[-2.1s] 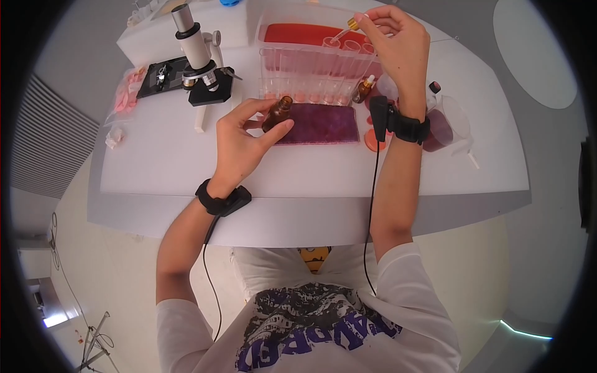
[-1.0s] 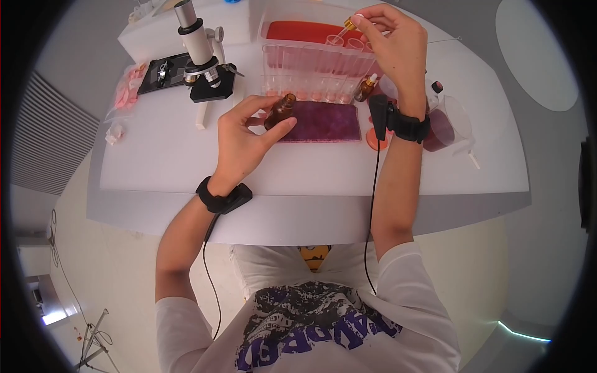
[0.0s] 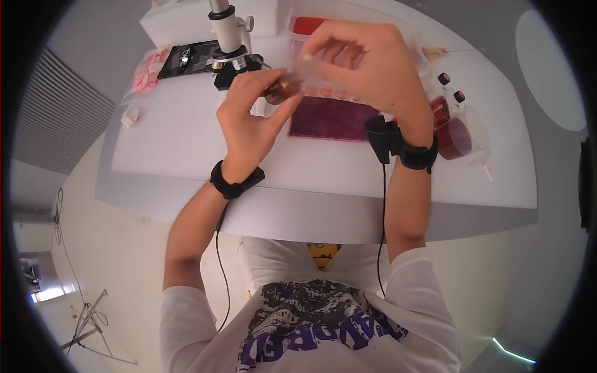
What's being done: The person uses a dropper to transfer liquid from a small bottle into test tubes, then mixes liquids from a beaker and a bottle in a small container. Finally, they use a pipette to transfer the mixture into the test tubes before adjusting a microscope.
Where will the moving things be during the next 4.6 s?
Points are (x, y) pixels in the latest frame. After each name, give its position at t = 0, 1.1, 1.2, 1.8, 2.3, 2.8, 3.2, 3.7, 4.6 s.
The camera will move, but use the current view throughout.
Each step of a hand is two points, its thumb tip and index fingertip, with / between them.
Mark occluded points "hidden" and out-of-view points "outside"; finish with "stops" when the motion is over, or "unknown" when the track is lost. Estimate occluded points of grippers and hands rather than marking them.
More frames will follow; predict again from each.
small amber glass bottle: (282, 90) (292, 94) (295, 95) (308, 108) (308, 108) (308, 107) (309, 107) (292, 92) (280, 87)
glass dropper with gold collar and white bulb: (300, 75) (322, 58) (332, 50) (393, 25) (386, 28) (380, 29) (385, 25) (326, 48) (301, 81)
left hand: (295, 96)/(282, 71) (298, 100)/(290, 78) (302, 104)/(293, 82) (316, 118)/(312, 97) (316, 118)/(312, 96) (317, 119)/(312, 97) (316, 118)/(312, 96) (304, 102)/(293, 80) (286, 93)/(280, 67)
right hand: (308, 62)/(314, 54) (328, 51)/(332, 46) (335, 41)/(339, 40) (400, 17)/(406, 22) (394, 20)/(399, 23) (387, 23)/(392, 23) (390, 18)/(398, 20) (332, 33)/(338, 33) (312, 78)/(317, 75)

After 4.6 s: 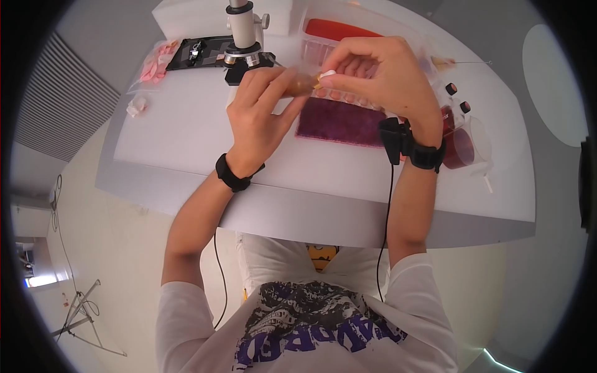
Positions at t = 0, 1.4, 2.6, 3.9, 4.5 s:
small amber glass bottle: (294, 87) (306, 95) (307, 97) (291, 83) (295, 87)
glass dropper with gold collar and white bulb: (317, 82) (400, 33) (390, 37) (311, 78) (324, 71)
left hand: (299, 93)/(296, 67) (313, 102)/(305, 80) (314, 104)/(308, 82) (299, 92)/(295, 67) (305, 96)/(296, 70)
right hand: (329, 81)/(334, 78) (405, 24)/(409, 23) (394, 29)/(397, 27) (322, 79)/(328, 76) (335, 63)/(337, 58)

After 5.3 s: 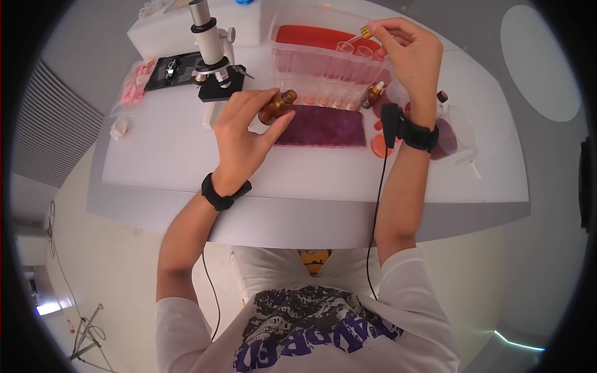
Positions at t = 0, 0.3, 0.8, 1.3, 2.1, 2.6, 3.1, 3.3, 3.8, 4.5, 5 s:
small amber glass bottle: (277, 107) (277, 108) (278, 108) (278, 109) (273, 104) (263, 99) (258, 93) (261, 94) (259, 92) (275, 106) (284, 112)
glass dropper with gold collar and white bulb: (365, 34) (361, 35) (356, 38) (355, 38) (334, 37) (280, 90) (276, 89) (278, 91) (276, 90) (328, 44) (373, 31)
left hand: (287, 114)/(275, 91) (287, 115)/(275, 92) (287, 115)/(276, 92) (288, 115)/(278, 93) (283, 111)/(272, 89) (273, 104)/(260, 81) (259, 97)/(257, 75) (259, 97)/(258, 76) (263, 97)/(259, 77) (285, 112)/(273, 92) (293, 120)/(287, 98)
right hand: (373, 25)/(375, 24) (368, 28)/(370, 27) (361, 31)/(365, 29) (360, 34)/(357, 28) (350, 23)/(352, 23) (289, 82)/(294, 77) (289, 90)/(291, 84) (291, 91)/(293, 85) (288, 91)/(297, 80) (338, 33)/(340, 33) (379, 22)/(385, 23)

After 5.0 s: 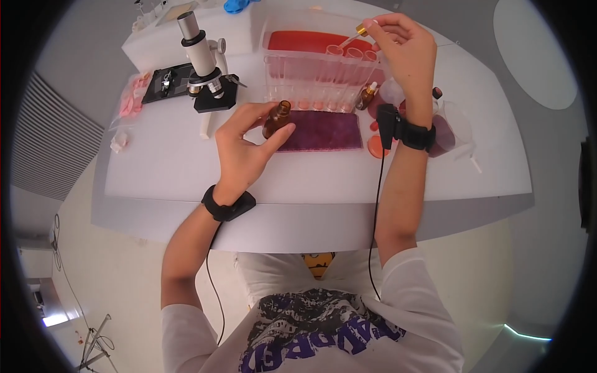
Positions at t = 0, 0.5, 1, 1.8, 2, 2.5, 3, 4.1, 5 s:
small amber glass bottle: (276, 119) hidden hidden (278, 121) (279, 120) (279, 122) (279, 121) (252, 106) (258, 111)
glass dropper with gold collar and white bulb: (360, 32) (355, 32) (376, 38) (367, 40) (365, 41) (365, 41) (368, 39) (266, 102) (280, 81)
right hand: (366, 23)/(372, 23) (361, 24)/(368, 25) (380, 28)/(389, 30) (369, 29)/(379, 32) (368, 30)/(379, 33) (367, 31)/(378, 34) (370, 29)/(380, 31) (274, 101)/(282, 94) (286, 72)/(294, 68)

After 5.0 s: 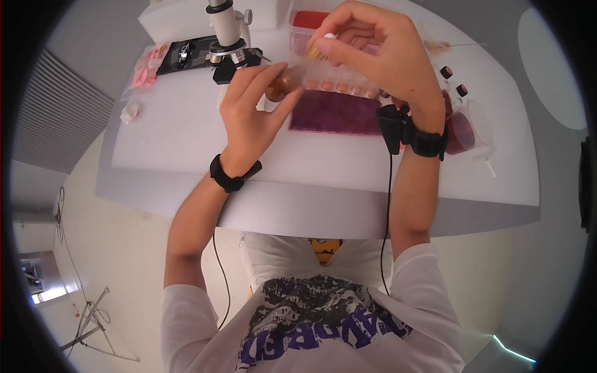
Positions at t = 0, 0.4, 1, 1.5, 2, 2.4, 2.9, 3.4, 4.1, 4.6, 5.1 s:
small amber glass bottle: (284, 84) (290, 86) (295, 89) (296, 90) (296, 91) (297, 92) (286, 85) (276, 78) (285, 84) (291, 88) (293, 90)
glass dropper with gold collar and white bulb: (314, 53) (385, 19) (419, 29) (419, 31) (416, 35) (417, 18) (320, 39) (291, 70) (314, 55) (412, 17) (419, 33)
left hand: (295, 89)/(283, 66) (302, 93)/(289, 71) (304, 97)/(295, 75) (305, 98)/(295, 75) (306, 98)/(296, 76) (305, 98)/(298, 75) (298, 91)/(286, 67) (290, 84)/(278, 60) (296, 90)/(285, 65) (301, 93)/(290, 70) (303, 95)/(294, 72)
right hand: (322, 44)/(330, 42) (396, 11)/(398, 13) (421, 20)/(429, 24) (421, 22)/(427, 25) (425, 28)/(429, 32) (430, 10)/(434, 15) (327, 22)/(337, 22) (298, 71)/(307, 62) (322, 49)/(326, 44) (418, 13)/(422, 15) (423, 25)/(431, 29)

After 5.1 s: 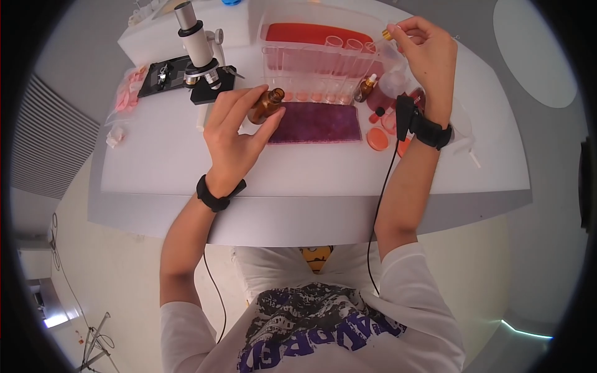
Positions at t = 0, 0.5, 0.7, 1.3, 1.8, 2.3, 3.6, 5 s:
small amber glass bottle: (265, 106) (266, 106) (267, 106) (262, 103) (254, 99) (237, 87) (238, 92) (265, 103)
glass dropper with gold collar and white bulb: (386, 35) (387, 37) (393, 35) (307, 53) (282, 59) (252, 84) (255, 78) (305, 33)
left hand: (275, 110)/(264, 89) (276, 111)/(265, 89) (277, 111)/(266, 90) (274, 109)/(261, 87) (265, 103)/(251, 81) (242, 92)/(238, 72) (251, 91)/(235, 73) (278, 109)/(265, 92)
right hand: (389, 27)/(398, 30) (391, 30)/(399, 32) (394, 28)/(404, 30) (318, 35)/(324, 38) (288, 45)/(298, 46) (265, 83)/(274, 72) (267, 73)/(268, 60) (312, 22)/(317, 22)

